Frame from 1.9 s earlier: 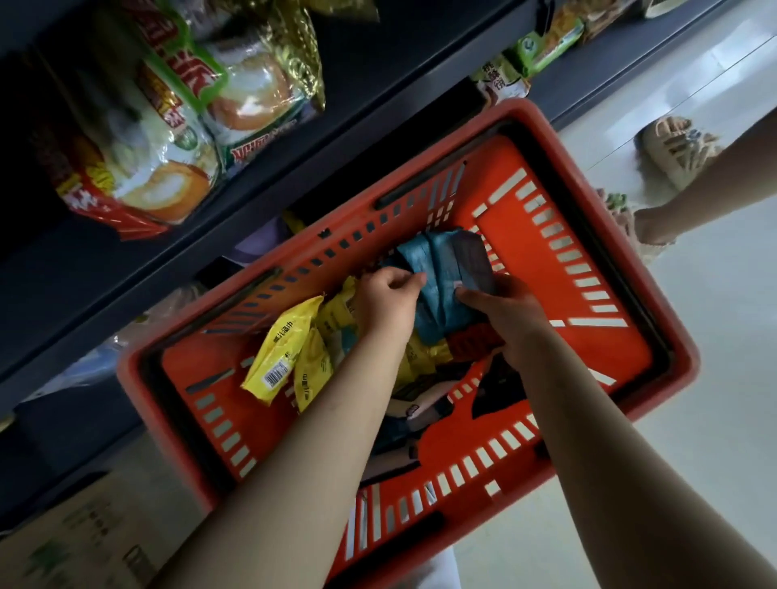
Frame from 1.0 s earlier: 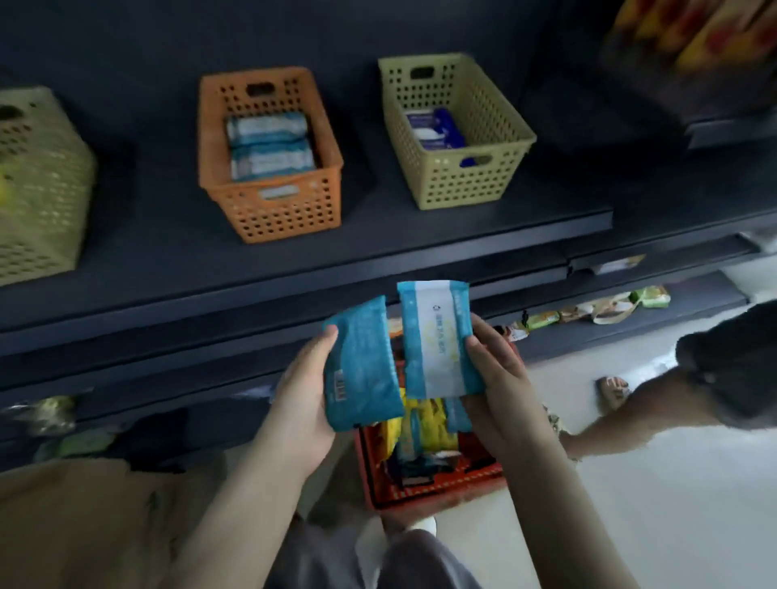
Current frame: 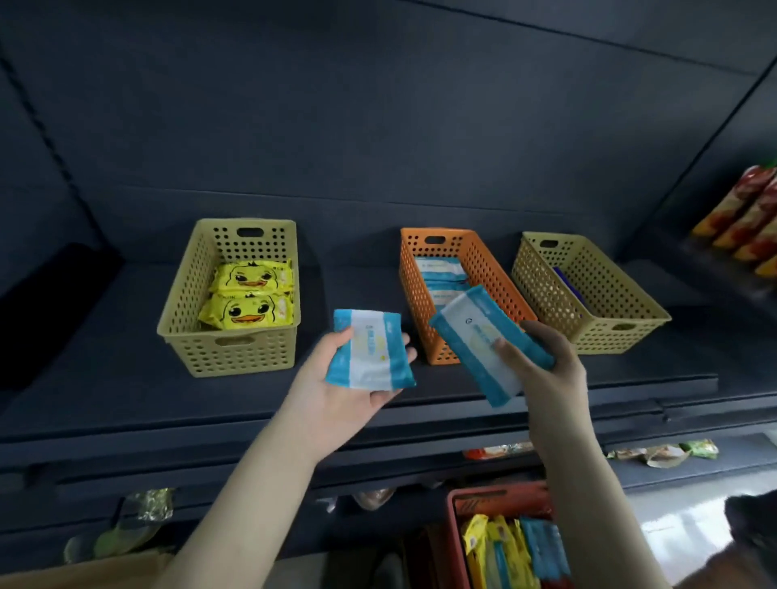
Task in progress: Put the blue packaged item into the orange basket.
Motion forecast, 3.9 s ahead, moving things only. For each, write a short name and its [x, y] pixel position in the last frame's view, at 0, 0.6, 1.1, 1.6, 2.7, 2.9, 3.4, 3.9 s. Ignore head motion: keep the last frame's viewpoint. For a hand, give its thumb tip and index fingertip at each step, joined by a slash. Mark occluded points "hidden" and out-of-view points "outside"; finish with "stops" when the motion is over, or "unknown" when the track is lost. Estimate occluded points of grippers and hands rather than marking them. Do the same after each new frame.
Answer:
blue and white wipes pack: [488, 344] [460, 284] [438, 300] [440, 288] hidden hidden hidden hidden
blue and white wipes pack: [369, 350] [382, 291] [387, 285] [457, 277] [449, 291] stops
left hand: [356, 329]/[395, 330] [379, 274]/[368, 265] [360, 248]/[363, 259] [409, 250]/[407, 252] [426, 317]/[433, 311] [424, 417]/[436, 414] outside [535, 553]/[532, 555]
right hand: [503, 336]/[520, 321] [470, 268]/[473, 262] [449, 281]/[453, 266] [471, 262]/[462, 251] [496, 318]/[497, 295] [524, 442]/[522, 415] outside [592, 558]/[591, 556]

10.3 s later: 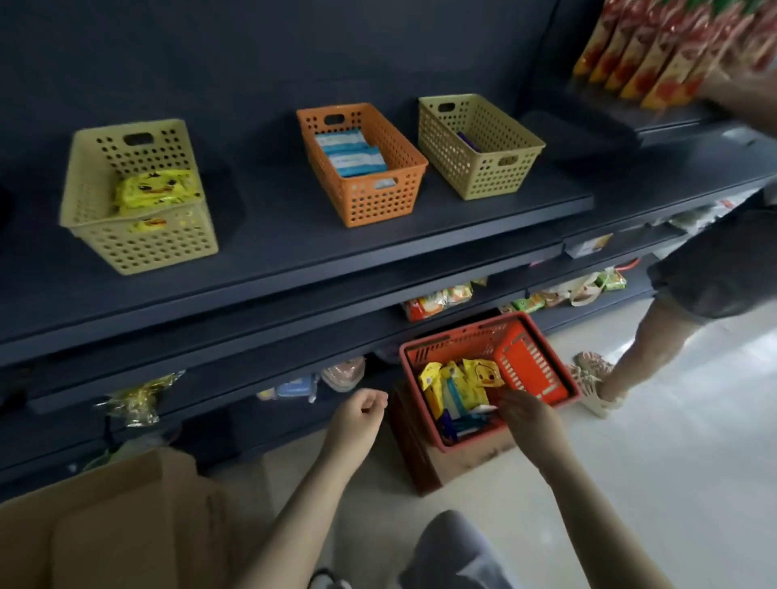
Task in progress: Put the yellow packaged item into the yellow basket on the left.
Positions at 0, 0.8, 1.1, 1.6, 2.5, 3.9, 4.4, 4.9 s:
yellow duck wipes pack: [483, 373] [489, 364] [484, 371] [487, 374] [505, 237] [138, 205] [149, 223] [140, 211]
yellow duck wipes pack: [430, 375] [440, 367] [431, 376] [435, 374] [398, 298] [44, 164] [72, 156] [66, 146]
left hand: [381, 400]/[391, 399] [450, 365]/[434, 358] [441, 373]/[422, 370] [443, 360]/[426, 363] [394, 291]/[393, 288] [13, 147]/[29, 155] [46, 142]/[57, 148] [39, 123]/[54, 137]
right hand: [501, 410]/[495, 402] [497, 363]/[502, 363] [480, 370]/[491, 370] [484, 374]/[491, 372] [515, 238]/[501, 242] [145, 200]/[157, 191] [167, 221]/[162, 215] [83, 110]/[89, 116]

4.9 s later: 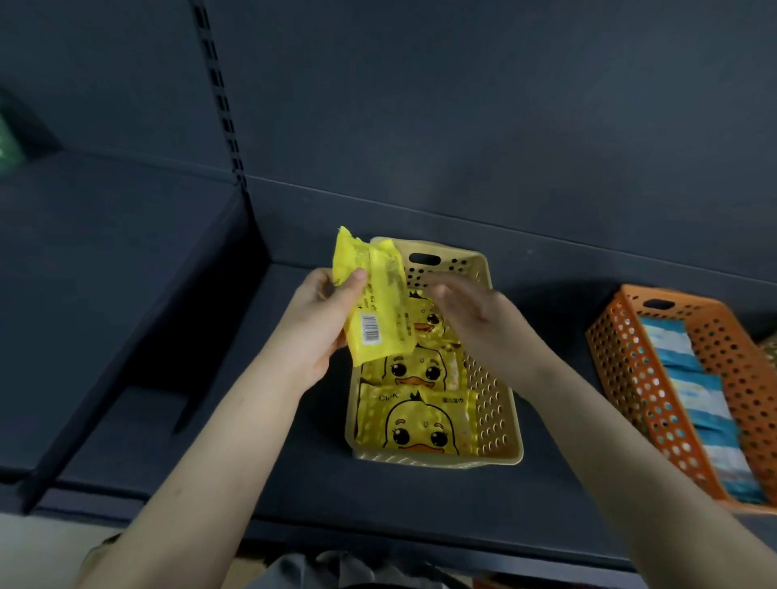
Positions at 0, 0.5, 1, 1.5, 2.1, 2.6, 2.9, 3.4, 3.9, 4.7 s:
yellow duck wipes pack: [374, 298] [419, 337] [412, 340] [410, 353] [408, 357] [419, 357] stops
left hand: [364, 268]/[365, 276] [376, 271]/[367, 253] [375, 277]/[372, 265] [373, 278]/[370, 266] [373, 280]/[374, 266] [478, 310]/[465, 267] outside outside outside outside
right hand: [431, 288]/[420, 272] [430, 322]/[427, 307] [402, 330]/[405, 296] [398, 344]/[400, 309] [391, 344]/[402, 304] [626, 407]/[634, 355] outside outside outside outside

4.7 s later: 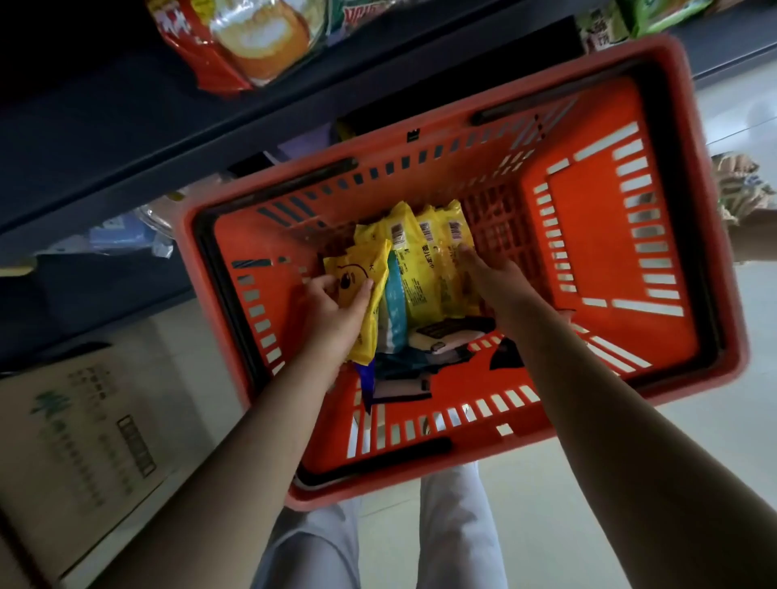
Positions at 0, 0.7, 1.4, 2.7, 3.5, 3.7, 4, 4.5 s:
yellow duck wipes pack: [458, 257] [615, 203] hidden hidden hidden hidden hidden hidden
yellow duck wipes pack: [359, 295] [373, 312] hidden hidden hidden hidden hidden hidden
left hand: [369, 278]/[340, 276] [384, 264]/[334, 259] unknown
right hand: [457, 243]/[463, 247] [641, 205]/[610, 181] unknown

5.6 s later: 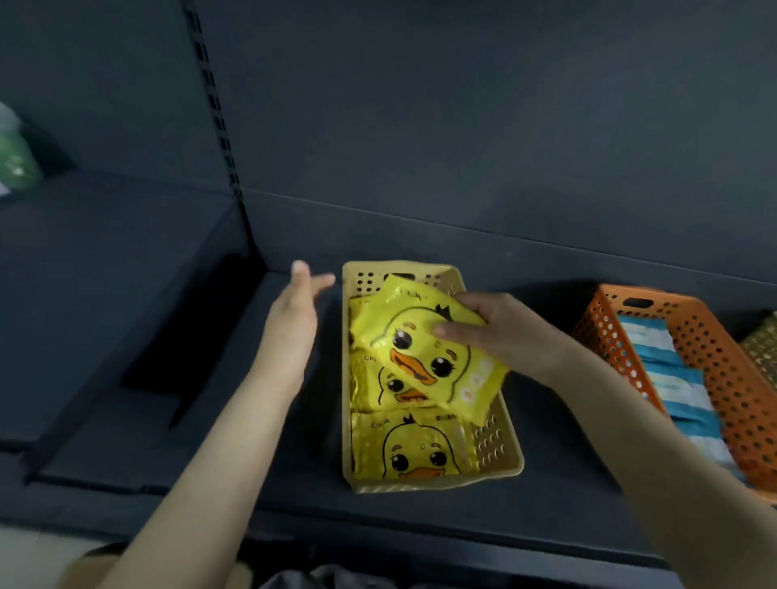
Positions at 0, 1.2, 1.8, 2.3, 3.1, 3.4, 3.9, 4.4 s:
yellow duck wipes pack: [431, 349] [406, 417] [406, 417] hidden hidden hidden hidden hidden
left hand: [301, 258]/[344, 270] [357, 267]/[350, 240] [369, 262]/[362, 239] [528, 349]/[520, 301] outside outside outside outside
right hand: [433, 328]/[426, 323] [394, 361]/[393, 349] [372, 368]/[397, 327] [733, 468]/[755, 401] outside outside outside outside

